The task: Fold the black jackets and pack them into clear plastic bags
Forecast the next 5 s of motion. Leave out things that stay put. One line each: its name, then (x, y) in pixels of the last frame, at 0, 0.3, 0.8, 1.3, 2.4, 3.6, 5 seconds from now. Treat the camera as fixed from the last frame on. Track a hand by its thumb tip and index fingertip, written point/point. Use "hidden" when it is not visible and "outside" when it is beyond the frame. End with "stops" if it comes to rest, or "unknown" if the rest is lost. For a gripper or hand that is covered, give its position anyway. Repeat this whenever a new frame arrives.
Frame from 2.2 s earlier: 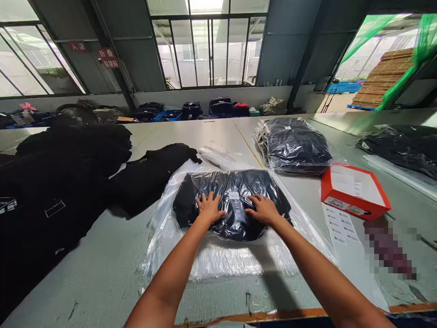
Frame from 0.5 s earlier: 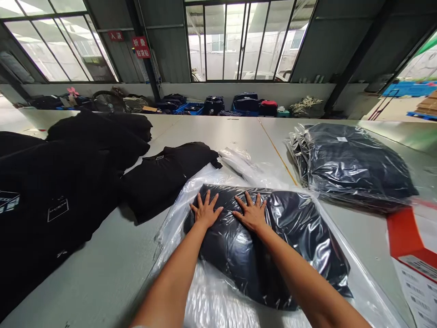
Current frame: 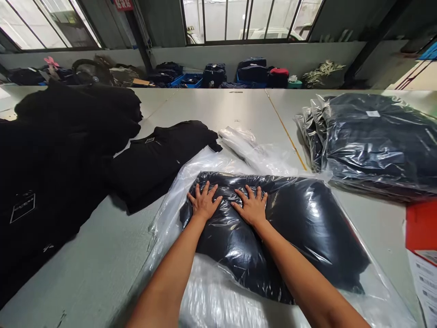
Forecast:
black jacket in clear plastic bag: (272, 232) (269, 230) (257, 229) (247, 225) (246, 228) (272, 248) (295, 227)
left hand: (220, 197)/(216, 185) (220, 197)/(216, 185) (258, 205)/(254, 190) (284, 218)/(281, 200) (285, 220)/(282, 203) (271, 276)/(264, 239) (272, 198)/(252, 174)
right hand: (232, 203)/(237, 189) (232, 203)/(237, 189) (275, 200)/(275, 189) (292, 208)/(295, 192) (298, 208)/(297, 197) (313, 216)/(314, 214) (366, 215)/(353, 211)

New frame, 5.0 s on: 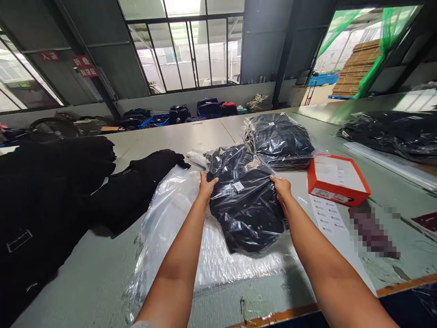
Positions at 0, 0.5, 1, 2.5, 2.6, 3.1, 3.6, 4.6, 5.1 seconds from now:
black jacket in clear plastic bag: (244, 200) (242, 201) (243, 188) (232, 152) stops
black zip jacket with hang tag: (135, 187) (135, 187) (135, 187) (135, 187) (135, 187) (135, 187) (135, 187) (141, 174) (143, 161)
left hand: (216, 180)/(204, 171) (221, 197)/(217, 196) (232, 174)/(233, 165) (188, 208)/(188, 193) (183, 215)/(180, 199) (157, 205)/(158, 199) (141, 196)/(136, 187) (115, 192)/(119, 190) (116, 188)/(122, 185)
right hand: (268, 175)/(267, 177) (263, 191)/(264, 192) (253, 165)/(248, 167) (198, 202)/(199, 192) (193, 206)/(194, 196) (177, 204)/(180, 196) (164, 176)/(168, 172) (169, 159)/(172, 160) (168, 141)/(169, 140)

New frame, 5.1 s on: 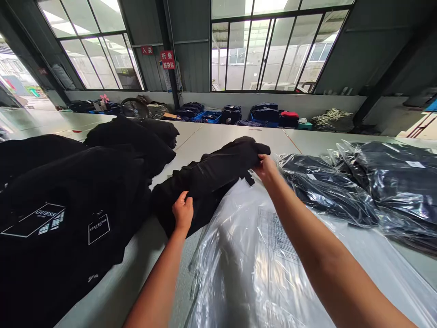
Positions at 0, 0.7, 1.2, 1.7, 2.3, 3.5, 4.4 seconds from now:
black zip jacket with hang tag: (217, 169) (337, 303) (305, 284) outside outside outside outside
left hand: (188, 197)/(192, 193) outside/(301, 315) unknown
right hand: (256, 156)/(258, 153) outside outside outside/(422, 306) outside (338, 282)/(329, 283) (336, 302)/(324, 283)

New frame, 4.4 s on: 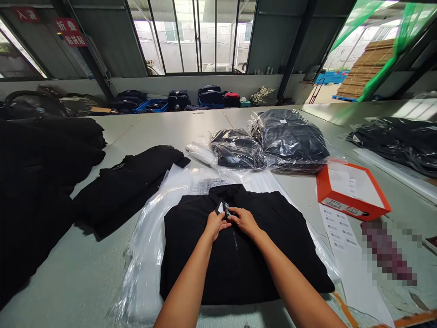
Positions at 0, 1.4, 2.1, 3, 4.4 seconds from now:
left hand: (227, 210)/(227, 209) (226, 207)/(227, 207) (218, 198)/(216, 188) (224, 213)/(228, 208) (232, 225)/(229, 210)
right hand: (229, 216)/(226, 209) (230, 205)/(231, 204) (237, 199)/(237, 198) (238, 215)/(234, 203) (260, 220)/(263, 209)

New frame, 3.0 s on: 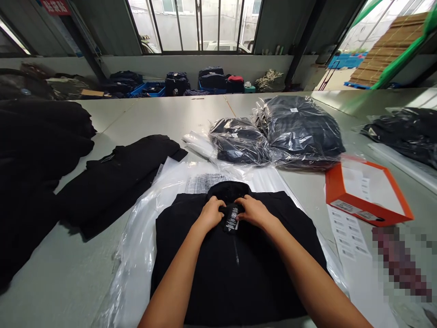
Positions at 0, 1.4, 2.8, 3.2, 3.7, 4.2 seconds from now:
black zip jacket with hang tag: (236, 255) (236, 256) (244, 253) (254, 234) (262, 237) (222, 234)
left hand: (222, 216)/(227, 210) (231, 228)/(228, 211) (190, 238)/(176, 227) (224, 179)/(216, 153) (233, 240)/(226, 219) (219, 212)/(210, 195)
right hand: (238, 219)/(235, 203) (263, 223)/(266, 210) (246, 216)/(251, 206) (277, 196)/(285, 199) (301, 221)/(308, 227) (283, 215)/(298, 211)

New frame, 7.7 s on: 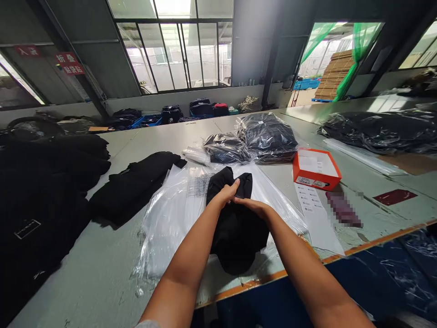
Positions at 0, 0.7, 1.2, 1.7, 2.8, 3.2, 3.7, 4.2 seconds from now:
black zip jacket with hang tag: (236, 221) (257, 221) (276, 212) (268, 210) (298, 225) (288, 216) (303, 224) (264, 224)
clear plastic bag with printed text: (181, 214) (181, 214) (195, 215) (198, 212) (200, 215) (200, 221) (201, 222) hidden
right hand: (232, 197)/(230, 201) (265, 216)/(266, 216) (279, 199)/(284, 198) (268, 196)/(272, 193) (304, 212)/(306, 208) (299, 205)/(301, 202) (311, 213)/(313, 210) (273, 207)/(272, 204)

